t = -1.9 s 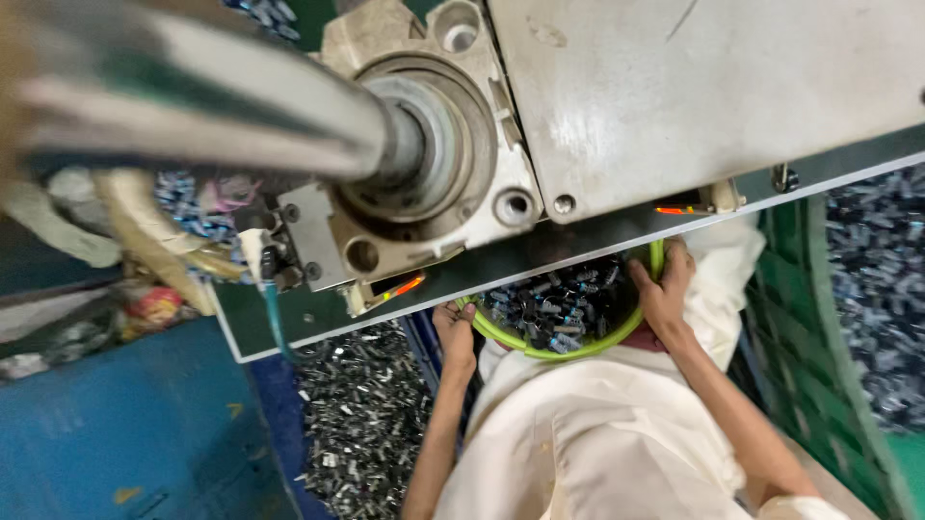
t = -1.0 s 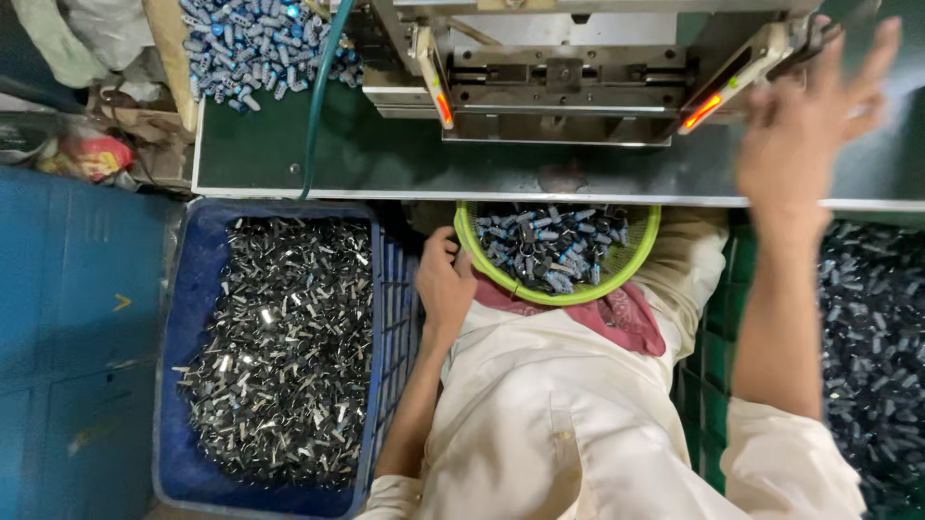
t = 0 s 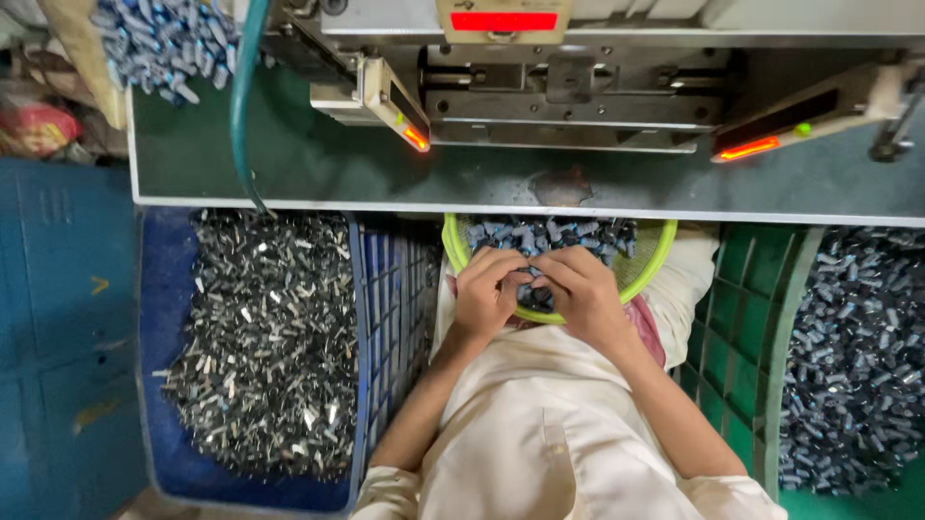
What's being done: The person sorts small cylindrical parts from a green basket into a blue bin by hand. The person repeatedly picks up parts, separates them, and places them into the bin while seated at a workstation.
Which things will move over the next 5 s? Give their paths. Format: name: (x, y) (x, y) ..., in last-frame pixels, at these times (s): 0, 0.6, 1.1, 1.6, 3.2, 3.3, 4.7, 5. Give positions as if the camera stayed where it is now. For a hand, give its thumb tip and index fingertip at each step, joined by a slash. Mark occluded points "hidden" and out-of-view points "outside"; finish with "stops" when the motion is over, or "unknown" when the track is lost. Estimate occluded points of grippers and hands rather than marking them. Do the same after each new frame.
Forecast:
left hand: (518, 270)/(522, 260) (512, 274)/(517, 265) (510, 261)/(504, 252) (525, 269)/(523, 254) (516, 264)/(517, 247) (527, 272)/(524, 253) (537, 283)/(536, 262) (531, 283)/(530, 268)
right hand: (542, 279)/(537, 261) (593, 228)/(602, 229) (617, 107)/(606, 108) (559, 264)/(546, 245) unknown

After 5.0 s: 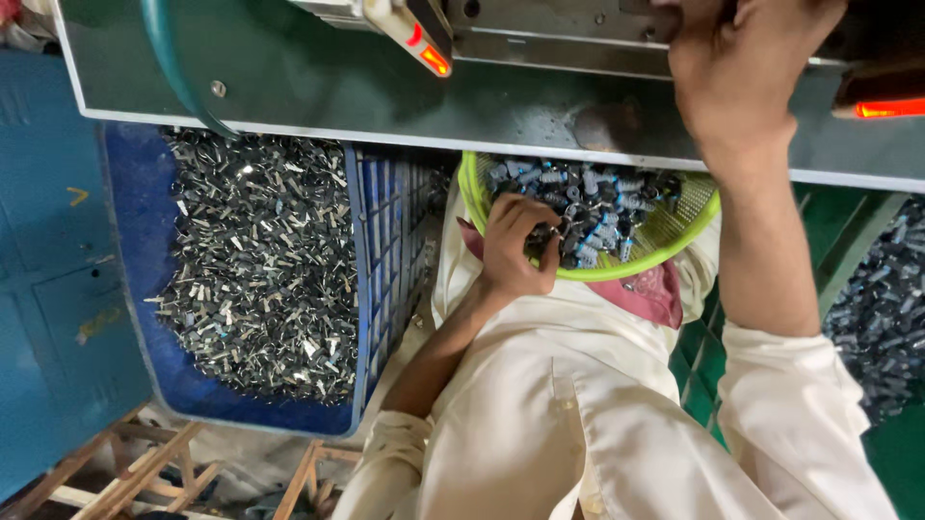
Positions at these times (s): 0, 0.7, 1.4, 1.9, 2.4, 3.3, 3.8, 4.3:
small grey-blue cylindrical part: hidden hidden (566, 235) (637, 180) hidden hidden hidden hidden
left hand: (551, 236)/(553, 220) (562, 235)/(555, 228) (564, 240)/(563, 223) (546, 232)/(538, 221) (536, 220)/(525, 206) (540, 229)/(545, 215) (512, 242)/(518, 225) (548, 228)/(538, 207)
right hand: (716, 8)/(701, 7) (639, 217)/(643, 196) (587, 235)/(575, 222) (635, 171)/(666, 169) (692, 82)/(686, 68) (570, 225)/(583, 213) unknown

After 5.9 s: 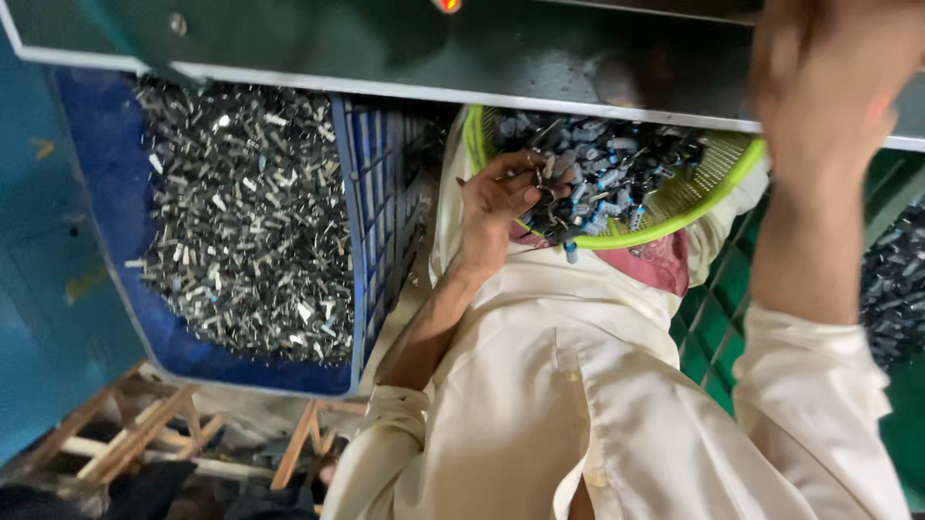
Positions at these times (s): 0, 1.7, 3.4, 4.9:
left hand: (536, 197)/(536, 163) (539, 188)/(528, 200) (521, 213)/(505, 123) (547, 215)/(556, 197)
right hand: (765, 25)/outside (719, 108)/(716, 95) unknown

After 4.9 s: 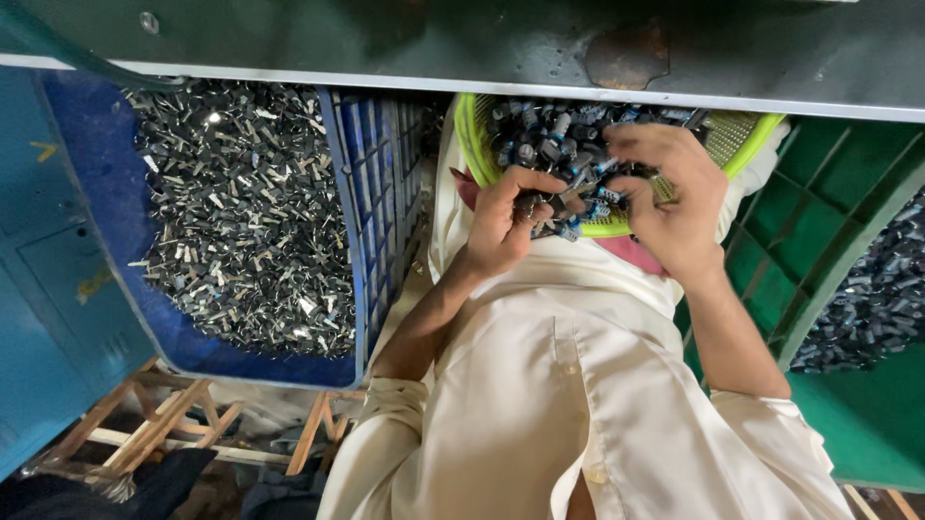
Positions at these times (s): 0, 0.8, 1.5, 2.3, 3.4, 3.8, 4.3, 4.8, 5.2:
small grey-blue cylindrical part: hidden hidden hidden hidden hidden (669, 268) (662, 294) (646, 302) (639, 293)
left hand: (545, 204)/(553, 186) (550, 199)/(560, 190) (596, 215)/(598, 185) (600, 195)/(616, 170) (606, 183)/(611, 153) (650, 267)/(661, 256) (625, 274)/(653, 294) (657, 305)/(648, 292) (643, 285)/(638, 281)
right hand: (625, 180)/(623, 161) (627, 180)/(622, 186) outside outside unknown

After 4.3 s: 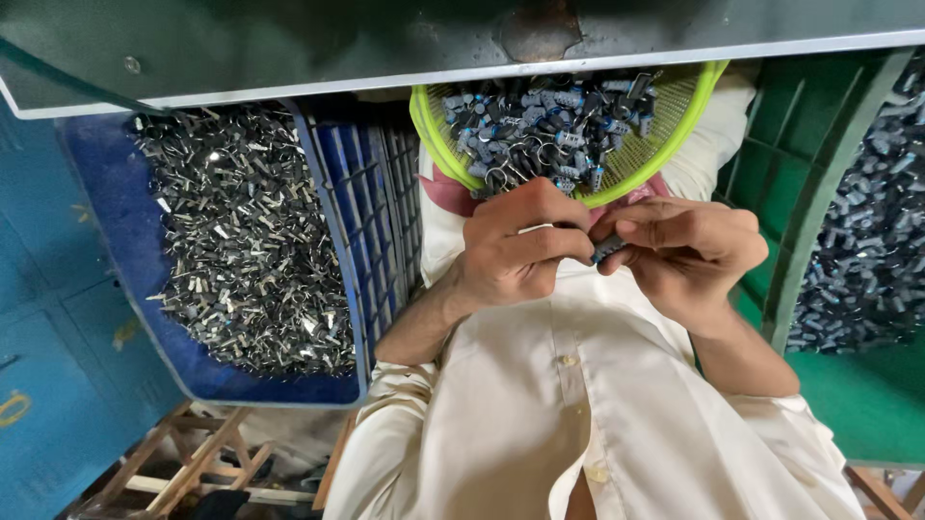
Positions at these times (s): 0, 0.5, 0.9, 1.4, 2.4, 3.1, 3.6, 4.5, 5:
small grey-blue cylindrical part: (607, 248) (595, 260) (594, 256) (602, 224) (589, 257) (592, 252) (591, 256) (573, 278) hidden
left hand: (568, 234)/(587, 243) (605, 262)/(587, 246) (595, 247)/(584, 240) (604, 242)/(584, 231) (598, 272)/(568, 255) (591, 250)/(569, 227) (573, 254)/(566, 241) (533, 287)/(581, 256) (482, 190)/(473, 185)
right hand: (612, 231)/(631, 231) (592, 244)/(614, 240) (599, 236)/(611, 233) (603, 236)/(616, 217) (594, 240)/(613, 241) (595, 242)/(616, 233) (611, 238)/(616, 238) (606, 274)/(606, 257) (733, 110)/(750, 100)

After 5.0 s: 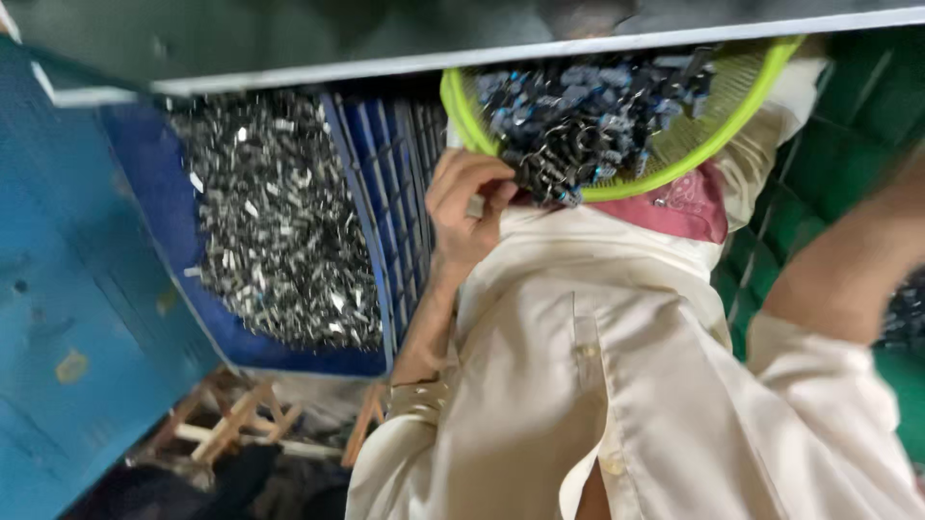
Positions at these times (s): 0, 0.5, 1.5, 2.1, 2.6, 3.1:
left hand: (515, 177)/(506, 170) (598, 150)/(593, 104) (581, 146)/(585, 128) (588, 150)/(582, 137) (594, 140)/(589, 118) (613, 146)/(609, 127)
right hand: (808, 91)/(832, 82) (618, 139)/(626, 109) (625, 144)/(618, 134) (688, 136)/(757, 104) unknown

